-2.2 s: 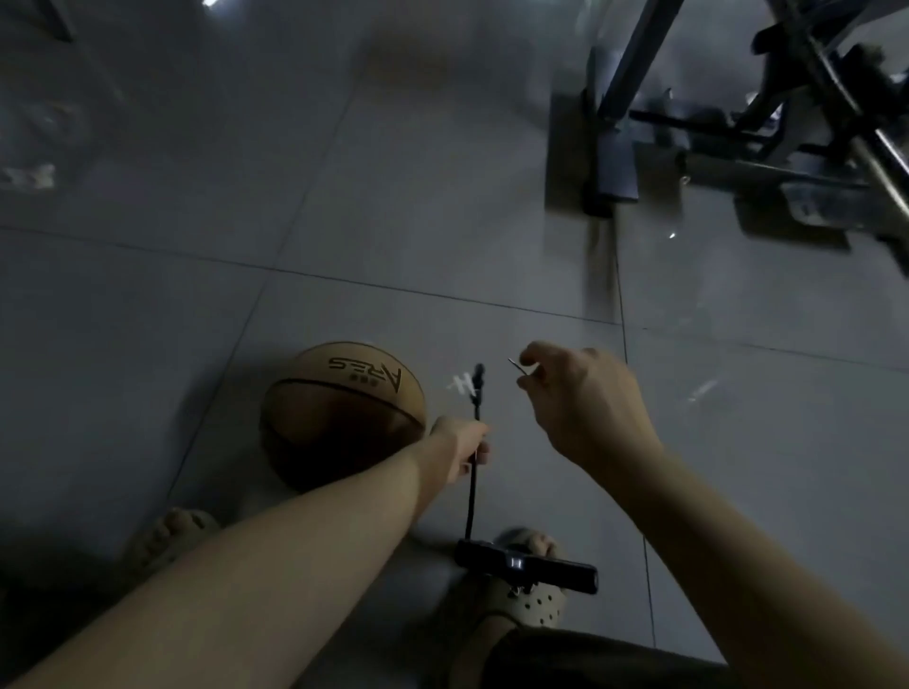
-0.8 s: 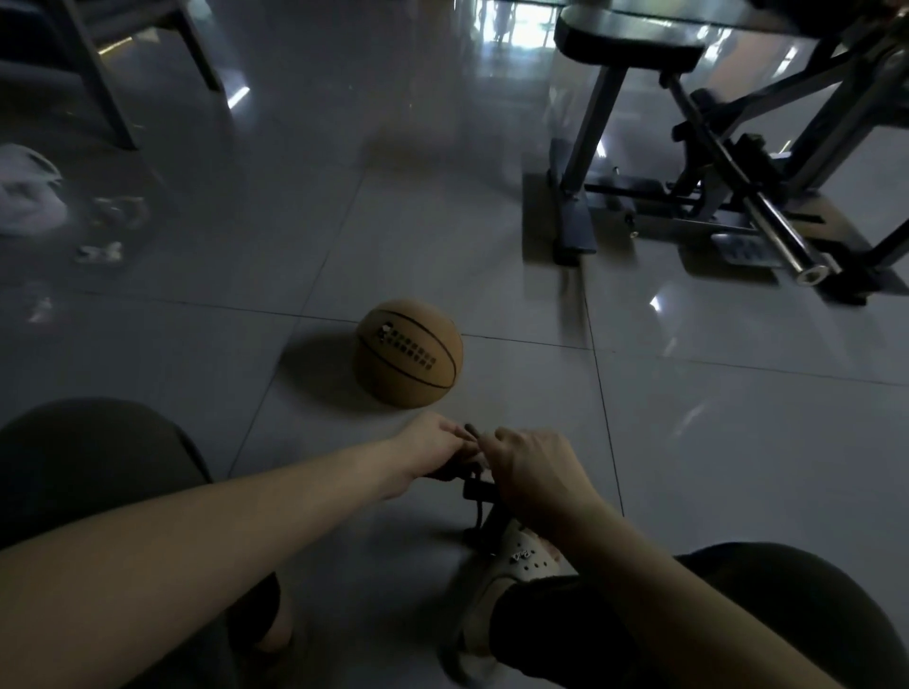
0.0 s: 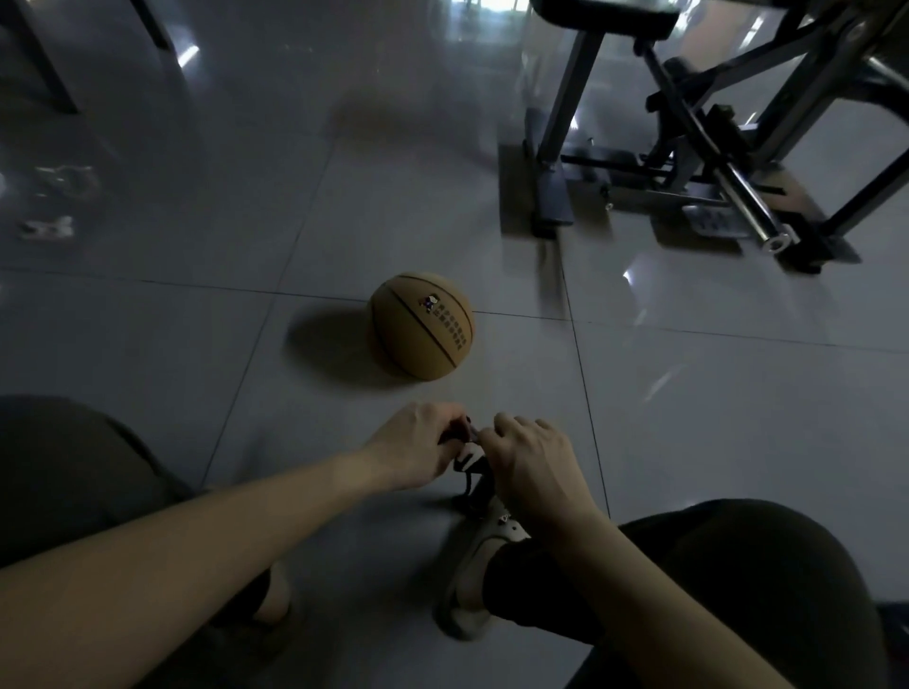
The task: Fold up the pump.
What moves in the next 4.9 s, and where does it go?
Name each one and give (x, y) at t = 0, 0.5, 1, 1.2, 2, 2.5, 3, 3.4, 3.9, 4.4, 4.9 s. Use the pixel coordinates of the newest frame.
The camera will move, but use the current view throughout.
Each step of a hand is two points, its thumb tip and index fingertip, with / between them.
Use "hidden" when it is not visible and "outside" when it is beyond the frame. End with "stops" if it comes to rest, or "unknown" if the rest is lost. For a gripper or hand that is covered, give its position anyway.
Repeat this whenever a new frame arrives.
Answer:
black floor pump with hose: (483, 486) (490, 470) (490, 474) (490, 471) (493, 467) (499, 463) stops
metal inflation needle: hidden (489, 424) (492, 401) (491, 405) (499, 407) (528, 394) (544, 394) (542, 394) (539, 396) (536, 403) (535, 413)
left hand: (465, 436)/(468, 437) (472, 439)/(477, 427) (469, 442)/(478, 435) (464, 431)/(481, 426) (469, 412)/(480, 414) (506, 397)/(511, 392) (521, 392)/(530, 390) (526, 397)/(533, 392) (522, 395)/(532, 392) (523, 396)/(533, 395) (527, 404)/(536, 404)
right hand: (485, 465)/(485, 452) (494, 429)/(494, 425) (504, 411)/(497, 404) (505, 413)/(496, 406) (511, 399)/(504, 403) (538, 400)/(535, 396) (556, 400)/(550, 395) (552, 396)/(550, 393) (549, 395)/(547, 397) (546, 405)/(543, 407) (539, 416)/(539, 416)

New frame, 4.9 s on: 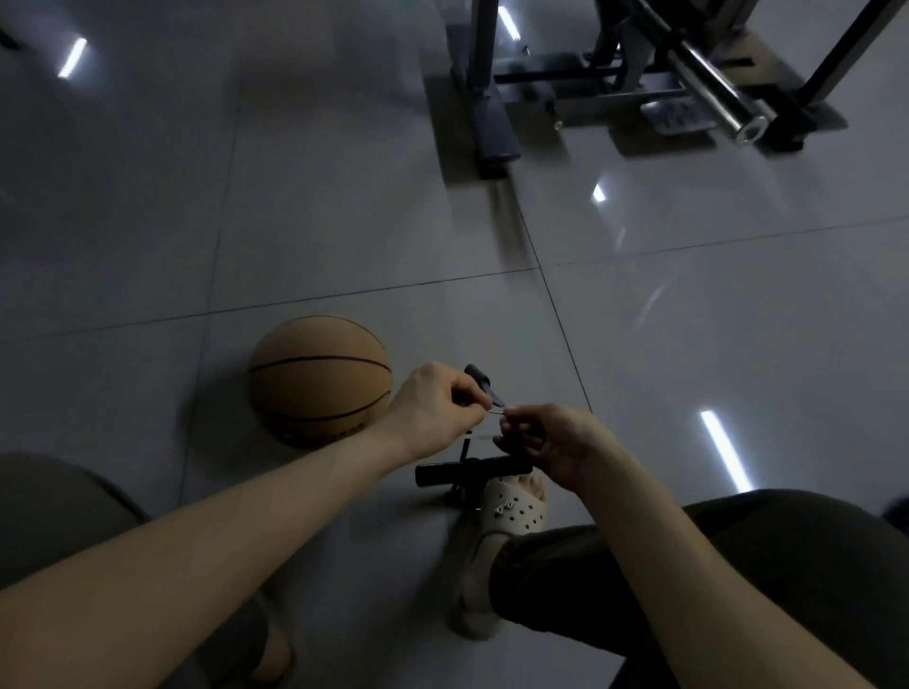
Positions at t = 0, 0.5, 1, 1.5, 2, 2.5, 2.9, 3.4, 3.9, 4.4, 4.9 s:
black floor pump with hose: (469, 476) (470, 475) (471, 479) (468, 475) (470, 475) (467, 475) (465, 465) (489, 443) (481, 450) (454, 417) (375, 471)
metal inflation needle: (496, 413) (450, 415) hidden hidden hidden hidden hidden hidden hidden hidden hidden
left hand: (484, 405)/(494, 404) (476, 397)/(486, 390) (488, 395)/(493, 393) (485, 385)/(489, 381) (498, 394)/(501, 394) (462, 363)/(459, 362) (428, 348)/(427, 353) (443, 375)/(439, 370) (475, 376)/(483, 370) (524, 285)/(527, 298) (511, 299)/(507, 334)
right hand: (502, 415)/(503, 415) (503, 411)/(498, 405) (497, 416)/(487, 411) (489, 402)/(481, 408) (493, 406)/(484, 410) (494, 420)/(491, 406) (478, 444)/(478, 431) (503, 398)/(504, 405) (478, 431)/(478, 408) (483, 338)/(503, 368) (516, 216)/(508, 262)

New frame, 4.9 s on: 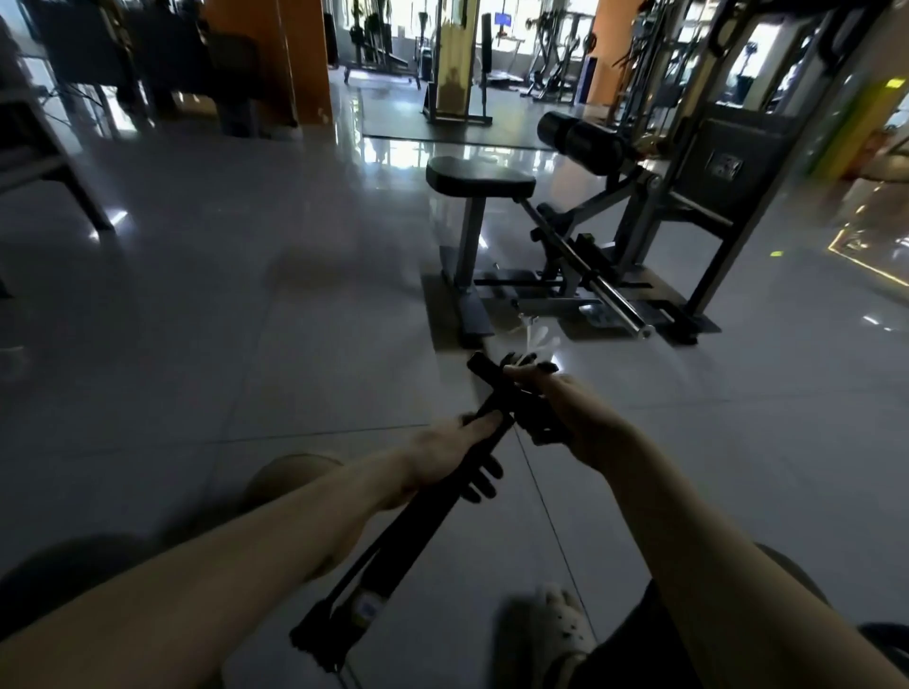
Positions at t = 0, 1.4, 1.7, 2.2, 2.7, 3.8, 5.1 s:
black floor pump with hose: (419, 519) (467, 549) (464, 539) (449, 535) (450, 537) (434, 533) (417, 533)
left hand: (505, 411)/(500, 437) (494, 458)/(501, 494) (496, 442)/(499, 481) (493, 446)/(496, 469) (486, 440)/(489, 467) (492, 434)/(489, 461) (443, 421)/(446, 450)
right hand: (508, 371)/(501, 395) (498, 436)/(501, 450) (500, 432)/(502, 449) (499, 422)/(489, 453) (500, 424)/(499, 440) (490, 417)/(487, 430) (486, 446)/(483, 452)

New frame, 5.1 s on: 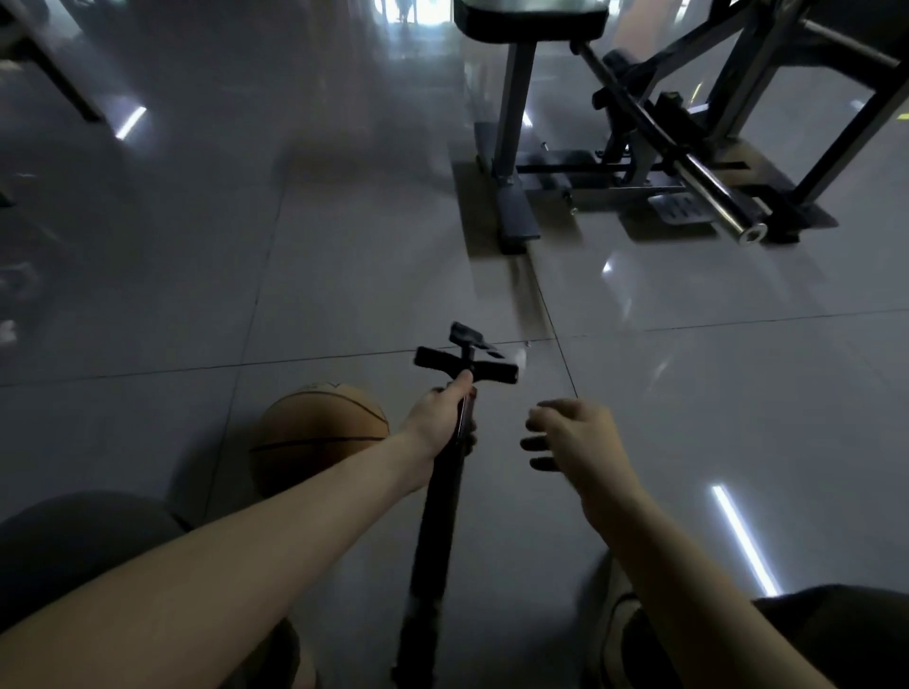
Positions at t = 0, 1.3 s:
black floor pump with hose: (440, 514) (428, 488)
left hand: (472, 371)/(477, 408) (366, 471)/(359, 406)
right hand: (530, 409)/(526, 415) (430, 488)/(439, 463)

